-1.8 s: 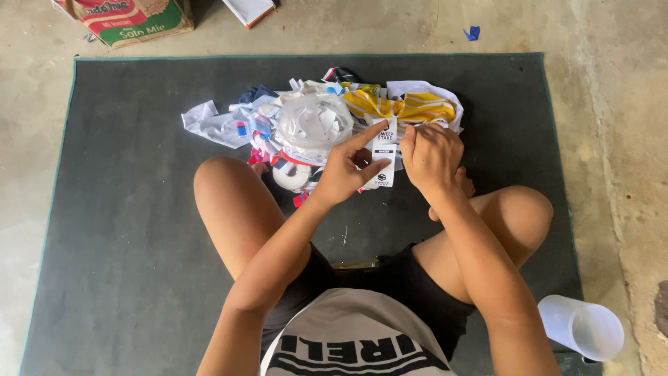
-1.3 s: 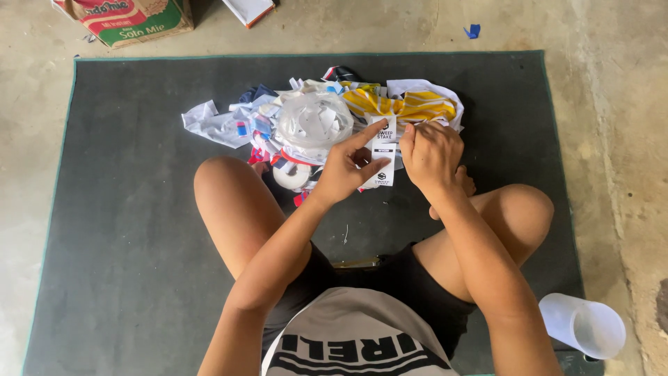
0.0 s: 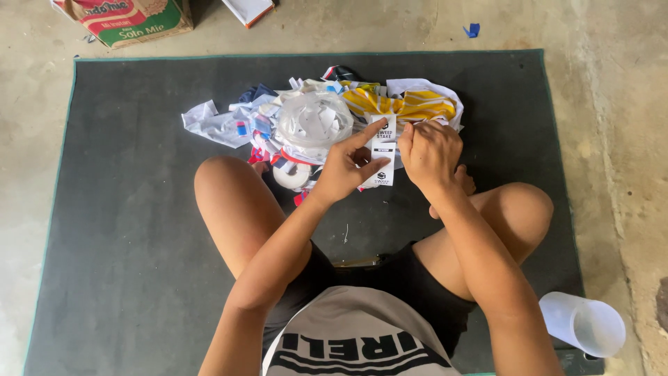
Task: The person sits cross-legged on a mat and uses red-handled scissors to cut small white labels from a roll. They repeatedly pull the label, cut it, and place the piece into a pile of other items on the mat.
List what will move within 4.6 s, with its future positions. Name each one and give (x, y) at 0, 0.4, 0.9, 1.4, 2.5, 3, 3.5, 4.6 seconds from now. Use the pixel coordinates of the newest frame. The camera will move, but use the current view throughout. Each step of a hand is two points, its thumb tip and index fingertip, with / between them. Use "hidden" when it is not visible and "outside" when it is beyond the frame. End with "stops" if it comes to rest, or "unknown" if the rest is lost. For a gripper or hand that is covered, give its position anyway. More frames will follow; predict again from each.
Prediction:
red-handled scissors: (399, 142) (398, 142) (398, 142) (400, 142) hidden hidden (409, 145) (445, 124)
white printed label strip: (384, 147) (383, 148) (384, 147) (385, 148) (386, 150) (386, 148) (386, 129) (401, 133)
left hand: (384, 161)/(381, 121) (384, 161)/(382, 120) (385, 161)/(382, 120) (386, 161)/(382, 121) (389, 166)/(387, 125) (389, 164)/(386, 123) (389, 163)/(386, 118) (300, 127)/(287, 123)
right hand: (409, 124)/(412, 142) (410, 124)/(413, 142) (409, 123)/(412, 142) (409, 124)/(413, 141) (403, 127)/(409, 144) (404, 128)/(408, 145) (415, 123)/(415, 139) (414, 125)/(429, 125)

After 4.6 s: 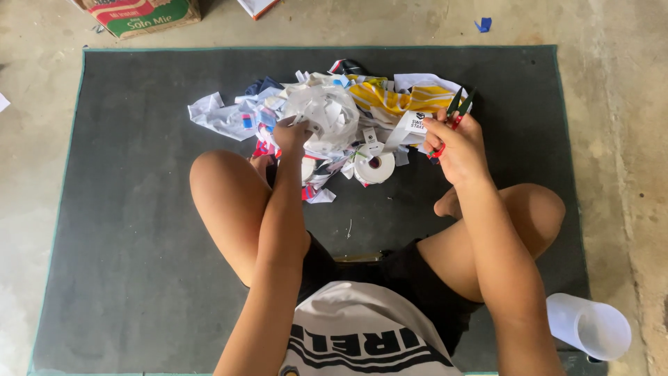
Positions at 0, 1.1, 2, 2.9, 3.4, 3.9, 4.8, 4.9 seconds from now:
red-handled scissors: (453, 119) (424, 129) (411, 142) (440, 130) (427, 134) (417, 142) stops
white printed label strip: (408, 127) (396, 135) (381, 133) (390, 144) (393, 147) (396, 149) stops
left hand: (306, 120)/(293, 116) (389, 149)/(395, 120) (382, 144)/(383, 104) (391, 149)/(395, 113) (391, 155)/(400, 121) (396, 157)/(405, 119) stops
right hand: (422, 119)/(437, 120) (399, 143)/(410, 139) (389, 163)/(397, 155) (452, 107)/(434, 141) (439, 113)/(438, 135) (430, 119)/(431, 137) stops

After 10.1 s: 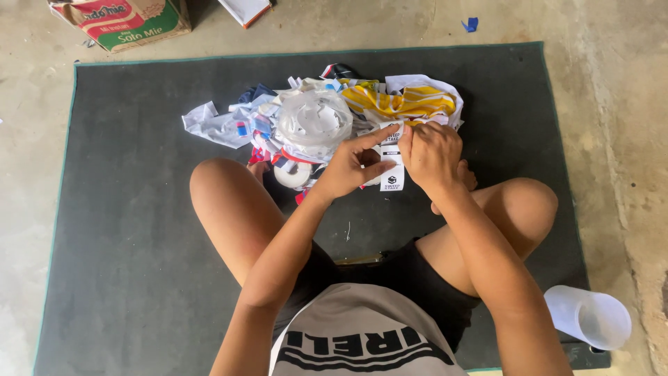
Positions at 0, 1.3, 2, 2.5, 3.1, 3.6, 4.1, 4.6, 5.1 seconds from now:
red-handled scissors: hidden (426, 129) (449, 117) (451, 114) (454, 116) (450, 117) (425, 129) (416, 129) (403, 140)
white printed label strip: (392, 153) (388, 130) (403, 123) (396, 122) (396, 122) (395, 125) (396, 141) (385, 135) (362, 128)
cut white label piece: hidden (388, 171) (366, 145) hidden hidden hidden hidden hidden hidden
left hand: (386, 167)/(392, 133) (382, 165)/(388, 129) (370, 160)/(376, 130) (317, 138)/(314, 125) (318, 111)/(305, 107) (364, 136)/(349, 106) (392, 157)/(402, 122) (360, 136)/(387, 112) (320, 112)/(345, 85)
right hand: (408, 126)/(414, 144) (438, 108)/(427, 145) (419, 116)/(433, 117) (423, 113)/(437, 115) (423, 114)/(436, 117) (420, 117)/(434, 120) (399, 135)/(410, 135) (390, 137)/(402, 137) (383, 154)/(391, 150)

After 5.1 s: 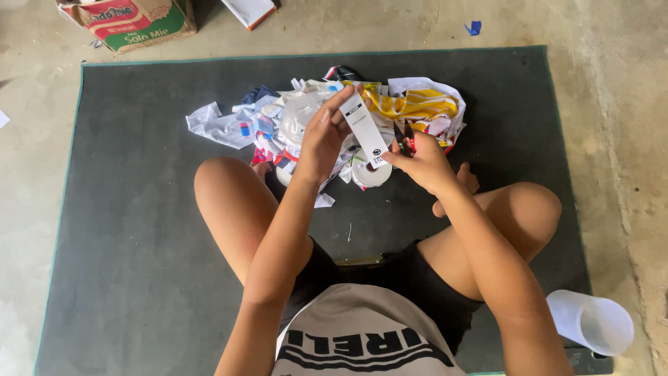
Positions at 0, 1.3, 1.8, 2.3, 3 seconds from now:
white printed label strip: (365, 129) (351, 124) (373, 137) (381, 142) (370, 145)
left hand: (324, 113)/(349, 86) (354, 134)/(351, 102) (375, 145)/(378, 104) (386, 159)/(380, 98) (375, 157)/(379, 133)
right hand: (386, 156)/(394, 152) (391, 140)/(397, 151) (417, 122)/(418, 138) (429, 120)/(429, 146) (426, 122)/(427, 146)

